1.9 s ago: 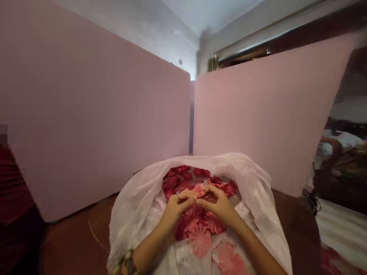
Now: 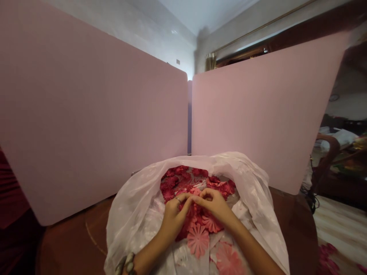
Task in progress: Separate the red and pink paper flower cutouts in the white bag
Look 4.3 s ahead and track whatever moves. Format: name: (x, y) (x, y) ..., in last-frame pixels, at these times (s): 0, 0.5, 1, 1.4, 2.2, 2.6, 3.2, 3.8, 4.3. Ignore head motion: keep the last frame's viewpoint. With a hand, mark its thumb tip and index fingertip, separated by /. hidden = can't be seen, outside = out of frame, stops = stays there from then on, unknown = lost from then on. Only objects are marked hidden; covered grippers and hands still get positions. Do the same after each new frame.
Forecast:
stack of pink paper flowers: (194, 192) (188, 191) (185, 188) (193, 196) (193, 189) (193, 192) (194, 197) (195, 194) (195, 193)
pink paper flower: hidden (196, 194) (204, 184) hidden hidden hidden hidden hidden hidden
left hand: (193, 198)/(197, 201) (183, 187)/(184, 193) (179, 185)/(180, 190) (188, 191)/(189, 199) (193, 195)/(194, 200) (192, 194)/(192, 201) (195, 207)/(194, 206) (195, 194)/(191, 201) (196, 198)/(192, 203)
right hand: (192, 197)/(201, 203) (198, 193)/(203, 201) (205, 184)/(209, 188) (197, 191)/(201, 198) (193, 199)/(198, 196) (194, 196)/(196, 197) (196, 200)/(196, 195) (197, 197)/(196, 189) (196, 194)/(198, 195)

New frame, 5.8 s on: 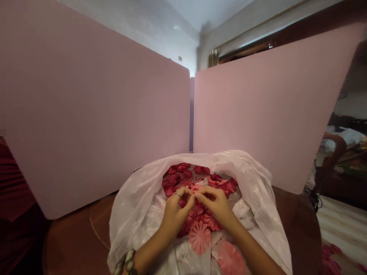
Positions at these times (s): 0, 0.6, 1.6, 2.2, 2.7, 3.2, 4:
stack of pink paper flowers: (195, 189) (204, 186) (196, 187) stops
left hand: (194, 195)/(193, 201) (182, 188)/(178, 193) (200, 196)/(195, 197) (198, 194)/(194, 200) (199, 195)/(192, 200) (199, 195)/(193, 200) (195, 195)/(194, 201)
right hand: (195, 195)/(193, 198) (211, 180)/(210, 183) (199, 189)/(198, 190) (197, 192)/(196, 194) (197, 192)/(195, 196) stops

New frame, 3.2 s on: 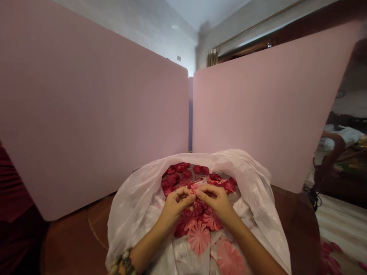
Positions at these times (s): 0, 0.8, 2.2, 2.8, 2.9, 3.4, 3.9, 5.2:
stack of pink paper flowers: (194, 189) (194, 188) (194, 189) (195, 188) (195, 188) (192, 189) (211, 179) (195, 189)
pink paper flower: hidden hidden hidden hidden hidden hidden (187, 192) (186, 242)
left hand: (197, 195)/(192, 200) (194, 195)/(193, 201) (197, 194)/(191, 197) (197, 194)/(192, 198) (197, 193)/(192, 197) (193, 194)/(191, 199) (180, 189)/(176, 195) (196, 194)/(192, 200)
right hand: (196, 192)/(195, 196) (196, 191)/(193, 198) (198, 190)/(194, 198) (198, 190)/(194, 198) (198, 190)/(194, 198) (194, 195)/(189, 197) (217, 175)/(214, 177) (197, 192)/(195, 197)

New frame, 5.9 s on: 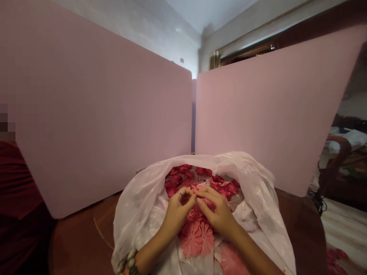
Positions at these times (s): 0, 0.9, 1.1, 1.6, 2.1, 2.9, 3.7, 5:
stack of pink paper flowers: (196, 190) (204, 189) (198, 190) (199, 190) (198, 190) (206, 189) (199, 190) (195, 190)
left hand: (198, 195)/(194, 199) (192, 194)/(186, 196) (201, 196)/(195, 200) (201, 196)/(195, 200) (199, 194)/(194, 200) (195, 193)/(192, 198) (200, 197)/(196, 200) (195, 194)/(193, 201)
right hand: (198, 200)/(190, 197) (210, 183)/(207, 186) (200, 191)/(197, 196) (201, 191)/(196, 200) (200, 193)/(192, 195) (212, 183)/(210, 183) (202, 192)/(196, 192) (198, 194)/(188, 191)

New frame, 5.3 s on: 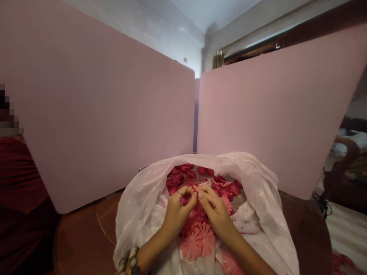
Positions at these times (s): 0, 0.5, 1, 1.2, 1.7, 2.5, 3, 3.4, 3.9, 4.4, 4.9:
stack of pink paper flowers: (196, 189) (195, 189) (197, 190) (199, 192) (201, 196) (199, 197) (198, 199) (198, 197) (199, 195) (199, 192) (205, 191)
left hand: (196, 193)/(196, 200) (196, 194)/(198, 200) (196, 194)/(199, 199) (195, 194)/(199, 197) (196, 195)/(201, 194) (196, 193)/(199, 196) (195, 193)/(200, 196) (196, 193)/(202, 195) (196, 192)/(199, 194) (197, 195)/(199, 198) (193, 193)/(193, 197)
right hand: (199, 194)/(190, 187) (199, 197)/(189, 187) (201, 195)/(195, 192) (201, 195)/(197, 196) (204, 195)/(199, 193) (204, 198)/(195, 195) (203, 197)/(195, 195) (204, 197)/(195, 195) (204, 198)/(194, 194) (202, 200)/(193, 200) (213, 189)/(210, 193)

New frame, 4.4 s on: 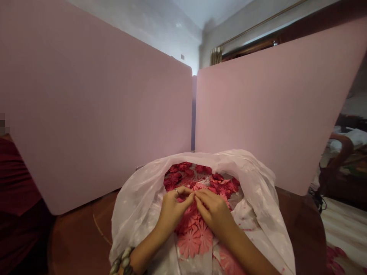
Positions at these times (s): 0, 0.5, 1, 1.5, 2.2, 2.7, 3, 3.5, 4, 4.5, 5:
pink paper flower: hidden (194, 189) (192, 211) hidden hidden hidden hidden hidden hidden hidden hidden
left hand: (194, 193)/(197, 197) (190, 192)/(190, 196) (195, 192)/(191, 192) (200, 197)/(195, 196) (198, 194)/(196, 196) (199, 194)/(197, 197) (201, 194)/(197, 199) (198, 191)/(196, 197) (203, 202)/(195, 199) (199, 195)/(195, 197) (199, 193)/(198, 195)
right hand: (199, 198)/(190, 198) (210, 187)/(207, 191) (209, 183)/(207, 188) (202, 189)/(201, 198) (200, 193)/(198, 193) (200, 193)/(199, 194) (198, 196)/(200, 195) (199, 196)/(196, 188) (199, 195)/(197, 183) (197, 195)/(199, 194) (199, 193)/(200, 195)

